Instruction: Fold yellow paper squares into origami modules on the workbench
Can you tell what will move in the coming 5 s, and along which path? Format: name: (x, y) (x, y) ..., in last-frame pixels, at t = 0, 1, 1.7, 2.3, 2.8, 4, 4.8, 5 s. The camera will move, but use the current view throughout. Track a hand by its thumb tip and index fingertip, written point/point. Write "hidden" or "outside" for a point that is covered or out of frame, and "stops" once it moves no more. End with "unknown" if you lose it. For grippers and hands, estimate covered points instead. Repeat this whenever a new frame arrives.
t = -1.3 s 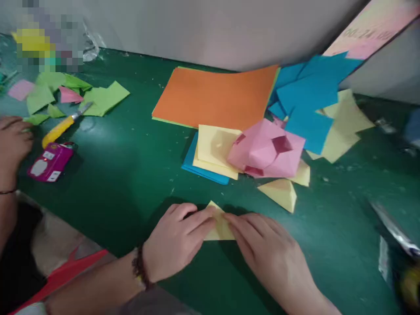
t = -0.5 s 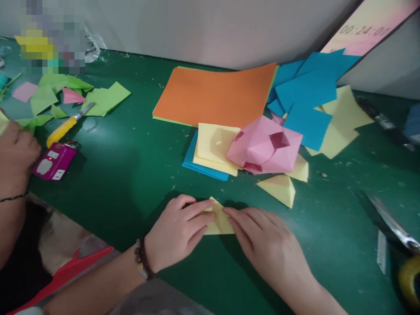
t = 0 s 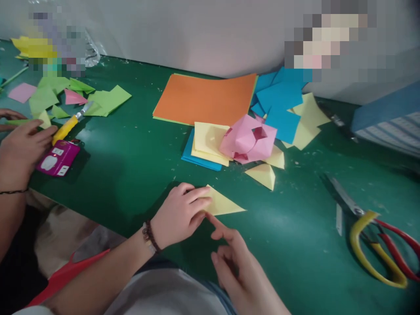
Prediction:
left hand: (203, 210)/(213, 203) (201, 211)/(213, 202) (195, 201)/(212, 205) (198, 204)/(211, 204) (200, 200)/(224, 194) (208, 212)/(208, 204) (206, 214)/(214, 193) (209, 220)/(215, 192)
right hand: (216, 250)/(211, 229) (266, 238)/(265, 234) (203, 213)/(204, 223) (238, 212)/(236, 202) (231, 215)/(237, 222) (233, 207)/(232, 202) (232, 202)/(228, 191) (232, 202)/(228, 190)

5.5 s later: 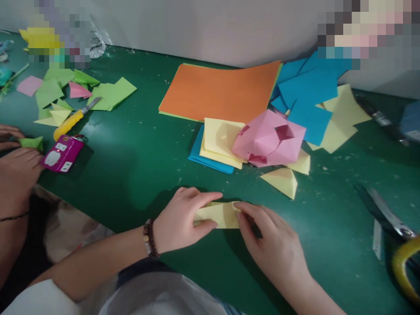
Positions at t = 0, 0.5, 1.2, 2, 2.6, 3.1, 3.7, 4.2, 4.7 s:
left hand: (214, 220)/(222, 195) (210, 217)/(216, 220) (213, 219)/(216, 219) (210, 217)/(216, 217) (213, 222)/(215, 221) (205, 223)/(213, 223) (206, 222)/(214, 221) (200, 218)/(225, 214) (203, 218)/(222, 213)
right hand: (243, 213)/(235, 207) (241, 215)/(232, 209) (241, 215)/(233, 211) (239, 216)/(233, 210) (236, 274)/(230, 257) (212, 273)/(211, 252) (236, 269)/(234, 251) (240, 231)/(239, 234) (198, 226)/(197, 232)

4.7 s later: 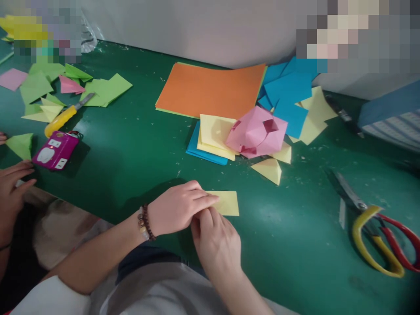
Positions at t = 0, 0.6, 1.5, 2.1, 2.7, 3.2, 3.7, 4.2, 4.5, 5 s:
pale yellow origami paper square: (220, 202) (218, 202) (227, 216) (219, 219) (222, 201) stops
left hand: (203, 205)/(220, 200) (200, 207)/(217, 204) (215, 213)/(219, 217) (204, 216)/(210, 216) (209, 203)/(217, 194) (204, 204)/(214, 204) (204, 202)/(216, 199) stops
right hand: (198, 213)/(197, 219) (224, 239)/(226, 237) (251, 231)/(243, 215) (246, 226)/(232, 225) (240, 202)/(235, 193) (238, 202)/(230, 199) (237, 202)/(229, 198) (237, 202)/(230, 198) (236, 202)/(229, 198) (225, 255)/(219, 239)

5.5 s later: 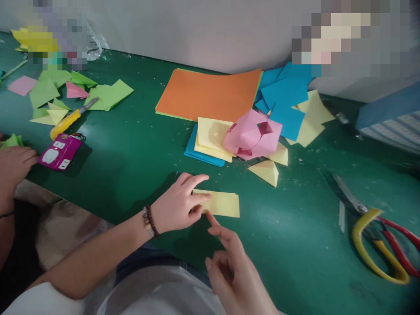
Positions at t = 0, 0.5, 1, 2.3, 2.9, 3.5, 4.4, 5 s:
pale yellow origami paper square: (217, 203) (216, 204) (215, 201) (218, 210) (214, 202) (211, 195) stops
left hand: (198, 203)/(209, 199) (198, 203)/(210, 199) (193, 201)/(212, 197) (205, 203)/(208, 209) (200, 208)/(200, 210) (191, 217)/(208, 213) (197, 223)/(209, 216) (195, 223)/(209, 214)
right hand: (210, 254)/(208, 233) (255, 245)/(255, 236) (211, 211)/(211, 220) (234, 223)/(227, 223) (233, 226)/(218, 221) (221, 213)/(218, 213) (220, 209)/(215, 206) (221, 209)/(215, 206)

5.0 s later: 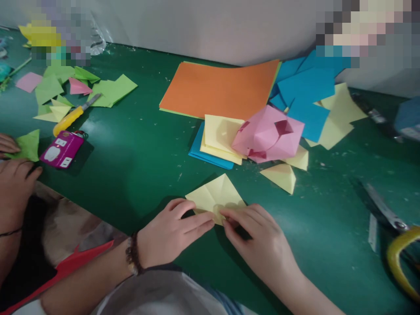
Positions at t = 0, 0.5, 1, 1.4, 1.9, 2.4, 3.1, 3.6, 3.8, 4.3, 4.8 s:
pale yellow origami paper square: (217, 198) (219, 197) (221, 198) (224, 201) (224, 203) (224, 202) (221, 208) (227, 203) (224, 199) (222, 198) (221, 198)
left hand: (199, 230)/(214, 221) (199, 225)/(213, 224) (204, 213)/(223, 203) (198, 210)/(220, 204) (204, 214)/(218, 204) (202, 215)/(217, 206) (196, 225)/(210, 226) (215, 271)/(216, 217) (215, 273)/(218, 224) (212, 267)/(218, 226) (212, 266)/(220, 225)
right hand: (228, 217)/(221, 213) (229, 218)/(221, 213) (230, 221)/(222, 217) (214, 236)/(206, 220) (207, 264)/(200, 250) (221, 261)/(219, 248) (267, 219)/(241, 207) (244, 233)/(231, 230) (235, 219)/(227, 211) (230, 212)/(229, 212) (230, 210)/(228, 210)

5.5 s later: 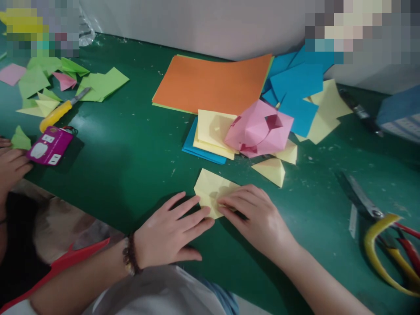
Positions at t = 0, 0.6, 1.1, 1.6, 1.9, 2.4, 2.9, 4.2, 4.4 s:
left hand: (203, 257)/(213, 222) (205, 259)/(214, 221) (204, 267)/(214, 222) (204, 264)/(213, 222) (204, 273)/(218, 218) (206, 274)/(217, 218) (203, 255)/(206, 217) (194, 240)/(198, 223) (195, 244)/(207, 222)
right hand: (221, 204)/(220, 203) (227, 208)/(224, 202) (223, 247)/(220, 231) (246, 231)/(252, 223) (237, 211)/(244, 207) (227, 219)/(227, 202) (239, 219)/(225, 212) (216, 205)/(218, 209) (216, 205)/(214, 209)

